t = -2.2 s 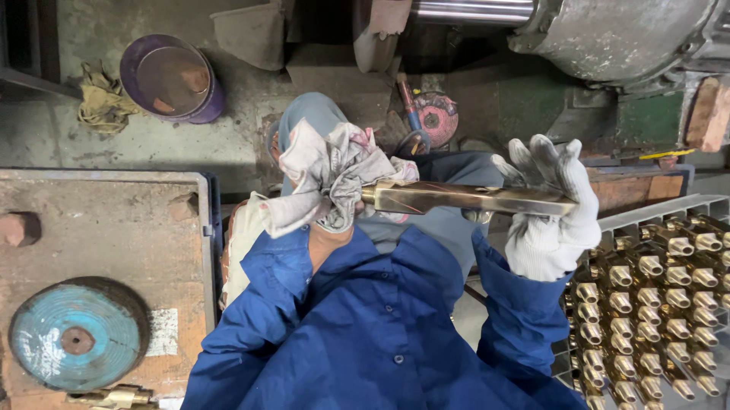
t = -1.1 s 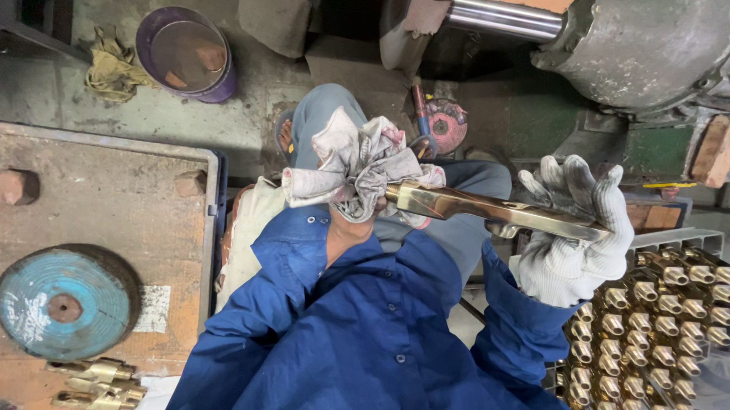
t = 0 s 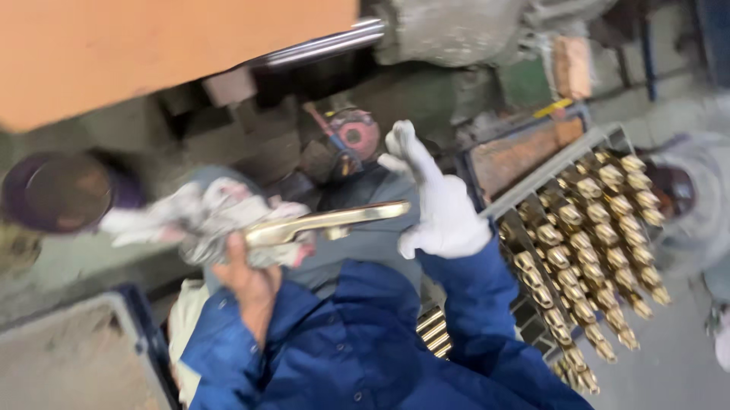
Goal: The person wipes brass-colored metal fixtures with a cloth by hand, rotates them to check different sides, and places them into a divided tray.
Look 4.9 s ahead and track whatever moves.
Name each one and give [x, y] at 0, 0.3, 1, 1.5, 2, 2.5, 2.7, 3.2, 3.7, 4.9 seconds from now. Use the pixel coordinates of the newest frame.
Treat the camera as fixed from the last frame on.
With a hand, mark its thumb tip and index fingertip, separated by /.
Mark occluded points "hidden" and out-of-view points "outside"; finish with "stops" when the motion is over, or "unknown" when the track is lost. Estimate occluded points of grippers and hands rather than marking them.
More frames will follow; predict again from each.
long brass faucet fixture: [326, 221] [297, 225] [289, 236] [281, 240] [309, 224] [332, 209] [339, 204] [316, 152] [305, 147] [282, 155]
crumpled gray-white cloth with pink marks: [217, 219] [188, 224] [182, 248] [176, 242] [199, 218] [232, 181] [248, 175] [285, 159] [284, 160] [249, 160]
orange-brown polishing compound bar: [571, 66] [584, 46] [282, 152] [540, 26] [597, 90] stops
left hand: [240, 235]/[217, 207] [219, 241]/[185, 214] [214, 254]/[169, 238] [207, 249]/[168, 232] [227, 232]/[189, 209] [259, 202]/[221, 183] [263, 187]/[235, 170] [258, 129]/[271, 122] [254, 132]/[275, 122] [219, 148]/[240, 137]
right hand: [421, 177]/[435, 123] [576, 39]/[656, 13] [279, 161]/[282, 153] [521, 37]/[575, 4] [539, 53]/[560, 30] [372, 235]/[373, 154] [374, 232]/[377, 167] [318, 157]/[333, 159] [291, 144]/[304, 146] [318, 169]/[306, 157]

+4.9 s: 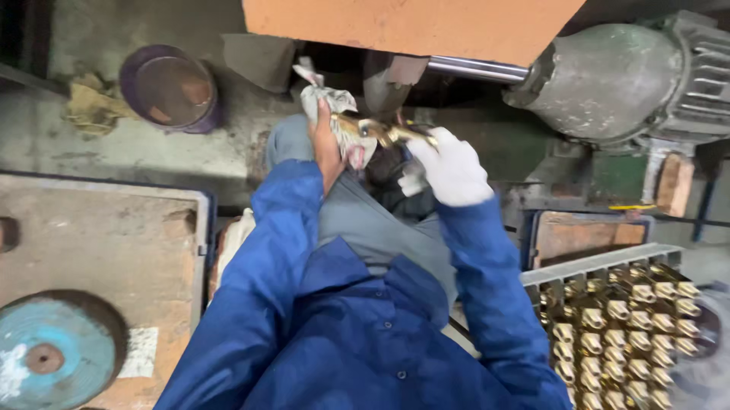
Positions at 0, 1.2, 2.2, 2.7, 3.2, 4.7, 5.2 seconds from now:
long brass faucet fixture: [386, 132] [406, 160] [375, 137] [409, 185] [388, 151] [390, 158] [388, 148]
crumpled gray-white cloth with pink marks: [342, 123] [373, 147] [368, 135] [372, 148] [369, 135] [372, 140] [368, 142]
left hand: [323, 102]/[341, 99] [353, 106]/[376, 118] [354, 102]/[379, 113] [362, 108]/[390, 125] [352, 109]/[380, 122] [353, 115]/[380, 121] [354, 120]/[379, 122]
right hand: [428, 159]/[422, 144] [419, 183]/[426, 171] [382, 125]/[397, 121] [443, 210]/[433, 230] [405, 146]/[419, 163] [391, 152]/[390, 159] [392, 145]/[394, 152]

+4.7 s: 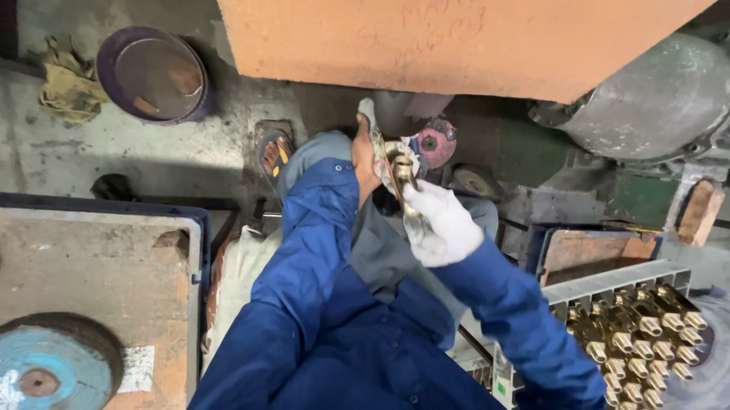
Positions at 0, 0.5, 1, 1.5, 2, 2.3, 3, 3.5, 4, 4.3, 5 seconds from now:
long brass faucet fixture: [403, 179] [401, 167] [442, 181] [420, 142] [416, 137] [428, 189] [448, 315] [450, 319] [448, 319] [420, 270] [394, 172]
crumpled gray-white cloth with pink marks: [380, 146] [376, 148] [372, 187] [368, 173] [367, 172] [365, 160] [466, 229] [469, 228] [469, 224] [414, 192] [373, 164]
left hand: [361, 118]/[389, 125] [361, 124]/[388, 126] [378, 162]/[378, 151] [365, 145]/[367, 136] [367, 143]/[373, 142] [373, 166]/[364, 152] [474, 249]/[476, 215] [476, 250]/[485, 222] [474, 247]/[486, 216] [417, 192]/[427, 170] [354, 120]/[376, 126]
right hand: [410, 191]/[408, 199] [411, 182]/[412, 190] [507, 183]/[486, 171] [478, 110]/[467, 113] [479, 99]/[464, 121] [474, 211]/[472, 180] [413, 390]/[421, 299] [411, 393]/[424, 305] [409, 398]/[421, 303] [403, 342]/[419, 271] [379, 201]/[382, 188]

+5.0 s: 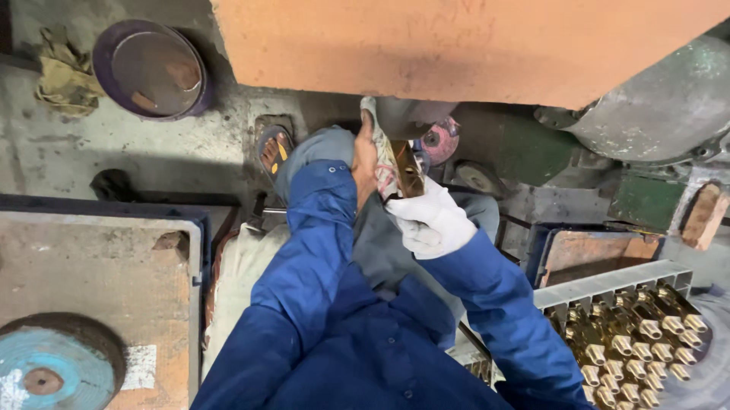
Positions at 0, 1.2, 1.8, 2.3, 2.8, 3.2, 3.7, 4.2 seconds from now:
long brass faucet fixture: [406, 171] [396, 162] [391, 162] [389, 156] [373, 144] [408, 236] [427, 283] [403, 317]
crumpled gray-white cloth with pink marks: [382, 157] [380, 161] [379, 163] [382, 161] [359, 132] [375, 156] [392, 204] [434, 251]
left hand: [363, 112]/[385, 118] [365, 129]/[381, 131] [363, 133]/[378, 137] [365, 138]/[378, 142] [362, 117]/[371, 121] [358, 165]/[369, 149] [389, 231]/[385, 184] [426, 272]/[424, 240]
right hand: [396, 209]/[398, 194] [389, 169]/[396, 176] [391, 171]/[399, 180] [391, 154]/[411, 169] [389, 161]/[410, 173] [417, 325]/[414, 240] [434, 367]/[428, 273] [448, 310]/[447, 280]

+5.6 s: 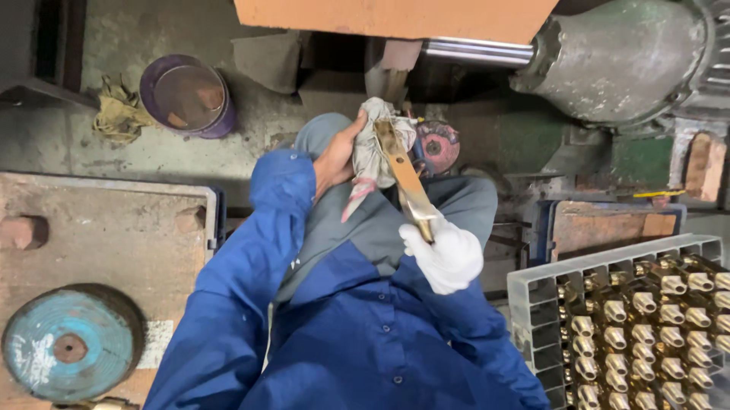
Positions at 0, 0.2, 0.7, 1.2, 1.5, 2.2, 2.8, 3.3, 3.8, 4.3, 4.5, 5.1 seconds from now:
long brass faucet fixture: [405, 177] [395, 149] [384, 135] [375, 124] [331, 143] [379, 166] [437, 220] [432, 216] [424, 215] [407, 177] [391, 137] [383, 125]
crumpled gray-white cloth with pink marks: [375, 148] [370, 149] [368, 150] [360, 142] [319, 138] [325, 161] [434, 147] [410, 147] [371, 146] [369, 144] [362, 149] [366, 142]
left hand: [362, 114]/[389, 125] [359, 106]/[384, 115] [350, 113]/[376, 118] [341, 115]/[365, 119] [321, 128]/[344, 130] [305, 154]/[329, 155] [421, 112]/[453, 112] [381, 123]/[412, 116] [328, 152]/[360, 135] [347, 114]/[371, 112] [356, 102]/[378, 113] [354, 106]/[373, 108]
right hand: [405, 231]/[415, 215] [386, 183]/[402, 181] [368, 142]/[385, 137] [356, 119]/[375, 113] [325, 145]/[338, 146] [441, 212]/[436, 185] [407, 315]/[419, 325] [441, 292]/[457, 296] [489, 281]/[485, 259] [443, 223]/[446, 211] [400, 157]/[417, 154] [369, 116]/[386, 122]

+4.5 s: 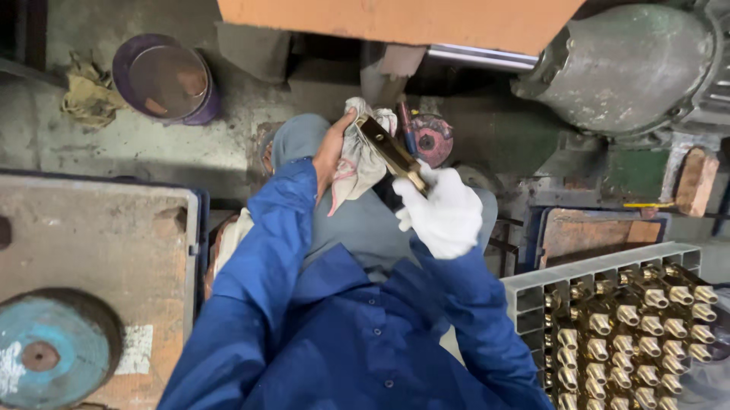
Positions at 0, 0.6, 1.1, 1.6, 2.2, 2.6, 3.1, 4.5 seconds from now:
long brass faucet fixture: [391, 151] [383, 135] [381, 135] [381, 135] [405, 193] [413, 213] [419, 212] [391, 149]
crumpled gray-white cloth with pink marks: [359, 157] [363, 146] [364, 149] [363, 147] [343, 154] [341, 172] [385, 170] [373, 152]
left hand: [355, 108]/[377, 120] [352, 109]/[371, 111] [356, 112]/[370, 118] [355, 112]/[368, 122] [309, 167]/[323, 140] [311, 195]/[327, 163] [361, 154]/[384, 147] [356, 111]/[381, 120]
right hand: [403, 182]/[420, 176] [371, 135]/[389, 141] [367, 133]/[385, 138] [364, 130]/[384, 136] [468, 227]/[478, 202] [486, 244]/[498, 218] [438, 276]/[445, 266] [386, 181]/[402, 172]

